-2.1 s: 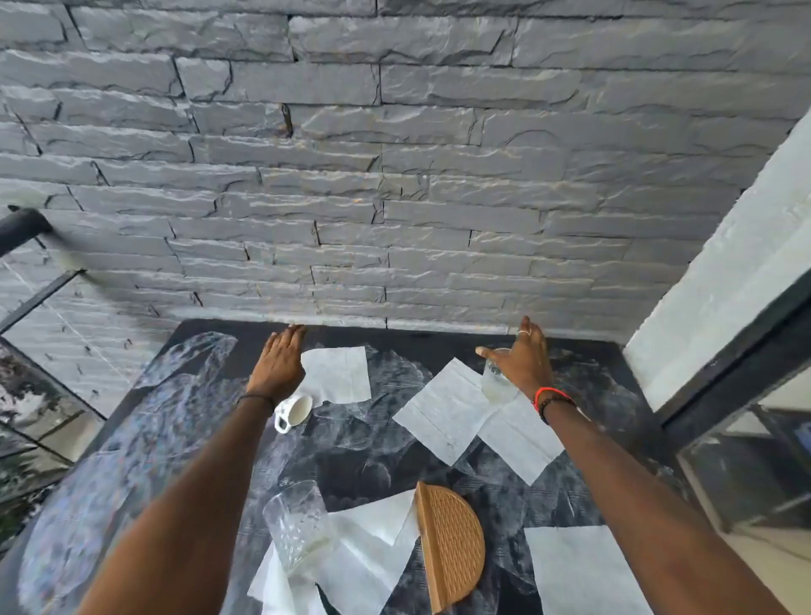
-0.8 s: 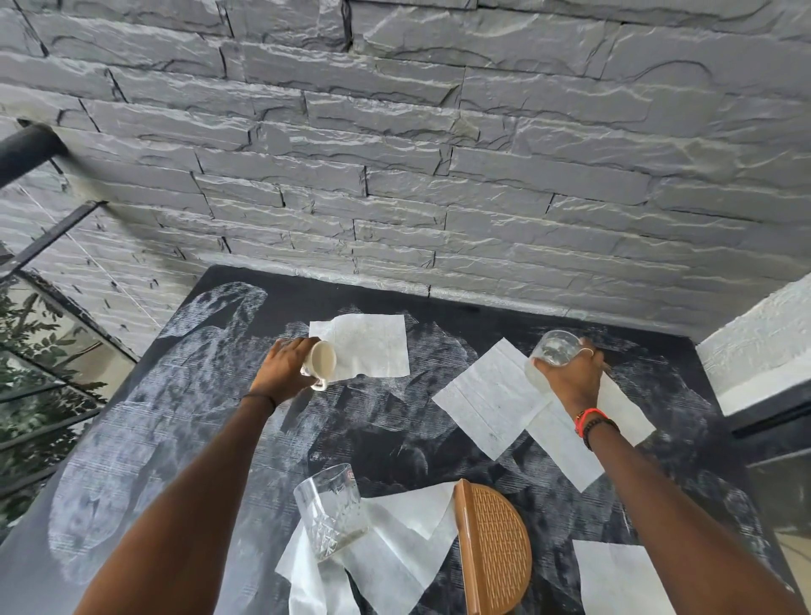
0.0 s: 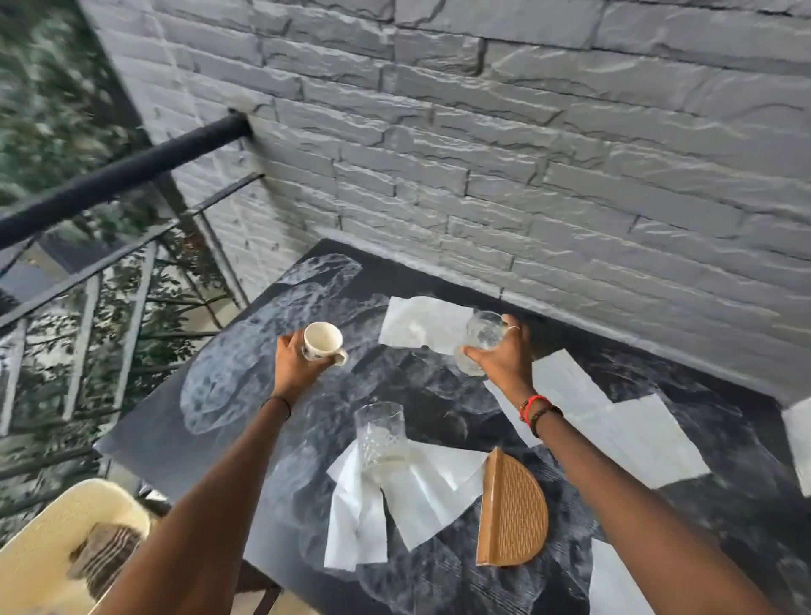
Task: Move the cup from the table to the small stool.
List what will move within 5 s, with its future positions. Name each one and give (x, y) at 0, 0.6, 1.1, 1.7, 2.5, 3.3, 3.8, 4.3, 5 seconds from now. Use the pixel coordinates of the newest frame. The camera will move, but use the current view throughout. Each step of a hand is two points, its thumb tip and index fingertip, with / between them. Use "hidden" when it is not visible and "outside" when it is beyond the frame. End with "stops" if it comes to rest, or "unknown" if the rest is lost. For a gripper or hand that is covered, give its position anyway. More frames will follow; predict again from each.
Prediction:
small white cup: (322, 342) (88, 509) outside outside outside outside stops
clear drinking glass: (480, 341) (215, 423) outside outside outside outside stops
left hand: (340, 361)/(314, 334) (130, 519)/(73, 509) outside outside outside outside outside (124, 538)/(122, 523) (360, 437)/(349, 410)
right hand: (462, 349)/(502, 318) (197, 454)/(230, 381) outside/(50, 595) outside outside outside outside/(94, 612) (168, 535)/(178, 495) (420, 465)/(431, 452)

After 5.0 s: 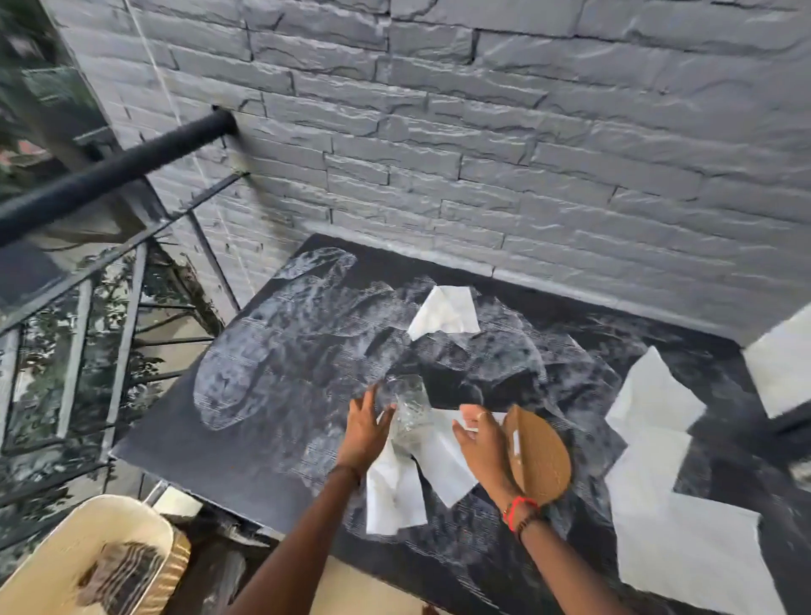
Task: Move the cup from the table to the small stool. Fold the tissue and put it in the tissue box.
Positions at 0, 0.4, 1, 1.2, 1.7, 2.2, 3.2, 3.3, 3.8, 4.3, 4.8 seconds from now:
clear patterned drinking glass: (407, 408) (411, 401) (403, 401) (373, 401) (249, 479) (165, 600) (189, 611) (188, 611) (189, 612) (189, 612) hidden
left hand: (395, 407)/(378, 386) (425, 385)/(386, 397) (419, 385)/(375, 376) (392, 395)/(348, 372) (274, 479)/(208, 449) (188, 605)/(117, 607) outside outside (178, 611)/(170, 593) (334, 442)/(337, 433) (490, 455)/(490, 457)
right hand: (454, 427)/(461, 416) (408, 408)/(420, 409) (392, 418)/(399, 400) (369, 424)/(375, 402) (252, 513)/(264, 452) outside/(187, 557) outside/(199, 583) outside/(200, 579) (225, 602)/(201, 601) (392, 451)/(385, 443) (560, 462)/(558, 457)

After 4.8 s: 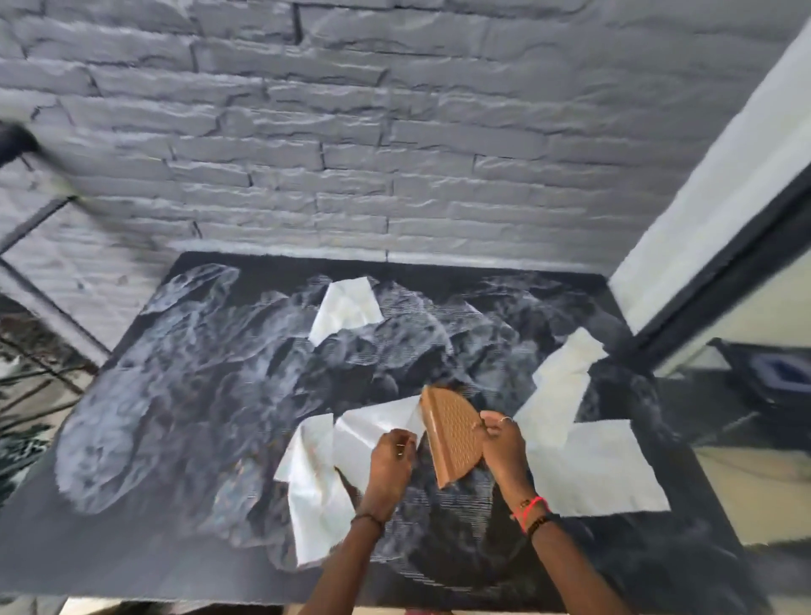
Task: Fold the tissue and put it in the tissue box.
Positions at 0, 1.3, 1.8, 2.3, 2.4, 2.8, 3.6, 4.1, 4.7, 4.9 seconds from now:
brown semicircular tissue holder: (451, 434) (470, 407) (508, 341) (516, 324) stops
white tissue: (346, 309) (346, 309) (346, 309) (346, 309) (346, 309) (346, 309) (355, 306) (361, 304) (392, 330) (410, 362)
left hand: (412, 441)/(413, 442) (426, 387)/(430, 391) (427, 412)/(420, 399) (426, 413)/(425, 397) (427, 413)/(424, 397) (414, 387)/(418, 385) (345, 325)/(339, 325) (351, 305)/(352, 304) (361, 294)/(369, 296) (368, 310)/(400, 324)
right hand: (475, 428)/(474, 423) (489, 388)/(490, 384) (518, 329)/(524, 319) (515, 312)/(521, 296) (515, 311)/(524, 293) (508, 298)/(526, 280) (374, 306)/(371, 304) (377, 305)/(370, 279) (409, 306)/(409, 303) (408, 319)/(404, 312)

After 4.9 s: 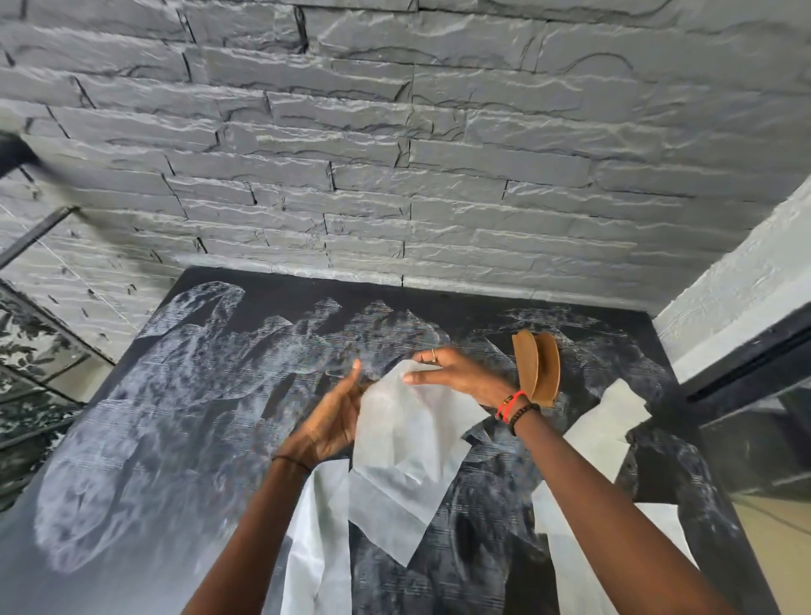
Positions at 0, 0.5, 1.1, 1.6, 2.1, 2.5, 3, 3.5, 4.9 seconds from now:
white tissue: (412, 418) (391, 482) (382, 511) (401, 505) (404, 499) (397, 513) (398, 505) (406, 493) (396, 482)
white tissue: (399, 514) (399, 514) (429, 443) (451, 446) (471, 464) (463, 486) (470, 469) (507, 423) (433, 467)
left hand: (363, 367)/(399, 386) (352, 454)/(367, 455) (334, 481)/(347, 479) (358, 464)/(372, 464) (370, 460)/(384, 459) (367, 471)/(377, 473) (363, 470)/(372, 473) (365, 456)/(375, 458) (400, 433)/(407, 439)
right hand: (409, 381)/(406, 366) (441, 423)/(437, 432) (439, 436)/(450, 441) (473, 422)/(469, 414) (476, 428)/(471, 418) (456, 447)/(442, 433) (467, 434)/(470, 434) (515, 378)/(510, 375) (431, 412)/(429, 443)

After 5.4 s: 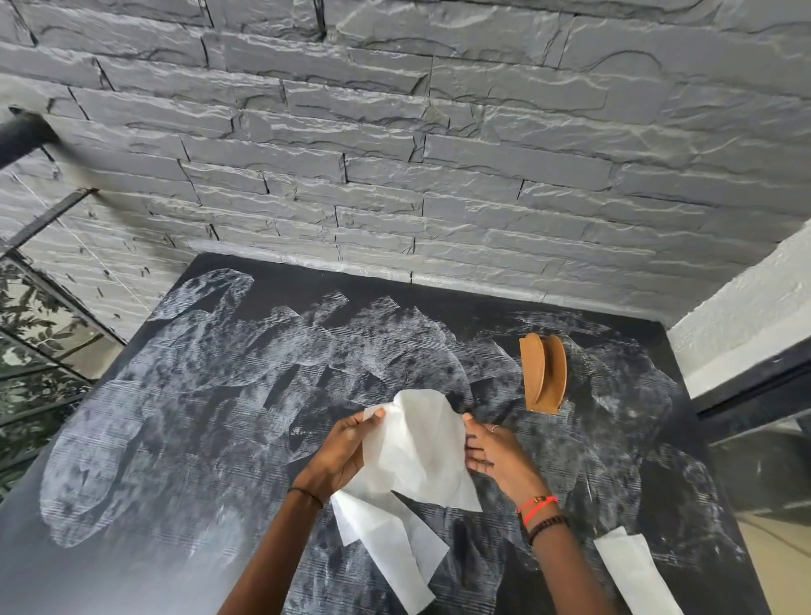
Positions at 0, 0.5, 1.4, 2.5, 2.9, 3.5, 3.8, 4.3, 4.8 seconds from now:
white tissue: (403, 457) (404, 449) (406, 485) (355, 441) (345, 433) (340, 441) (346, 440) (348, 437) (371, 434)
white tissue: (427, 448) (429, 438) (419, 491) (355, 441) (345, 433) (340, 441) (346, 440) (348, 437) (371, 434)
white tissue: (394, 545) (394, 545) (394, 545) (394, 545) (401, 538) (409, 530) (363, 568) (418, 549) outside
left hand: (384, 417)/(396, 414) (374, 420)/(386, 419) (385, 417)/(406, 431) (341, 419)/(359, 419) (331, 415)/(346, 410) (331, 414)/(344, 413) (338, 418)/(347, 413) (335, 416)/(343, 410) (370, 415)/(376, 414)
right hand: (462, 418)/(457, 431) (498, 410)/(496, 412) (422, 453)/(413, 444) (362, 538)/(381, 526) unknown

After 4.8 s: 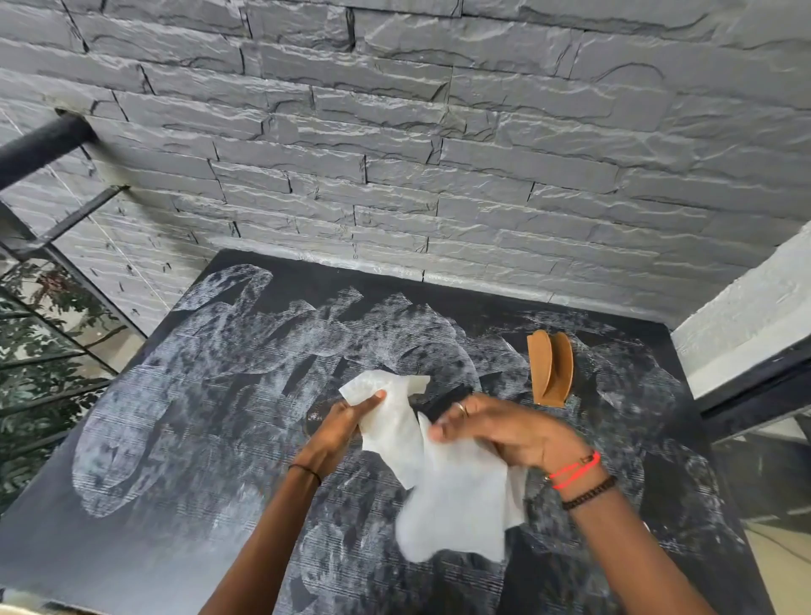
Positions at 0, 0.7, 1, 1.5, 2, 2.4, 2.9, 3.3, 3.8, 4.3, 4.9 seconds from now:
white tissue: (388, 416) (431, 456) (440, 448) (448, 445) (454, 447) (455, 458) (475, 462) (478, 467) (478, 461) (450, 451) (453, 454)
white tissue: (388, 416) (431, 456) (440, 448) (448, 445) (454, 447) (455, 458) (475, 462) (478, 467) (478, 461) (450, 451) (453, 454)
white tissue: (456, 497) (446, 394) (448, 426) (453, 444) (462, 449) (461, 462) (480, 467) (484, 473) (482, 466) (452, 456) (455, 459)
white tissue: (650, 569) (650, 569) (650, 569) (650, 569) (650, 569) (650, 569) outside (655, 613) (550, 473) (493, 476) (471, 460)
left hand: (387, 398)/(392, 398) (412, 428)/(424, 423) (397, 413)/(419, 416) (427, 420)/(431, 415) (424, 416)/(433, 419) (431, 427)/(440, 430) (451, 441)/(458, 441) (460, 440)/(463, 448) (464, 433)/(462, 446) (448, 430)/(454, 430) (451, 428)/(440, 449)
right hand: (428, 441)/(452, 449) (442, 373)/(448, 380) (462, 410)/(456, 407) (472, 409)/(467, 413) (488, 445)/(478, 433) (506, 472)/(510, 468) (635, 535)/(659, 558) (631, 559)/(639, 557) (539, 427)/(551, 430) (469, 431)/(473, 426) (487, 415)/(495, 413)

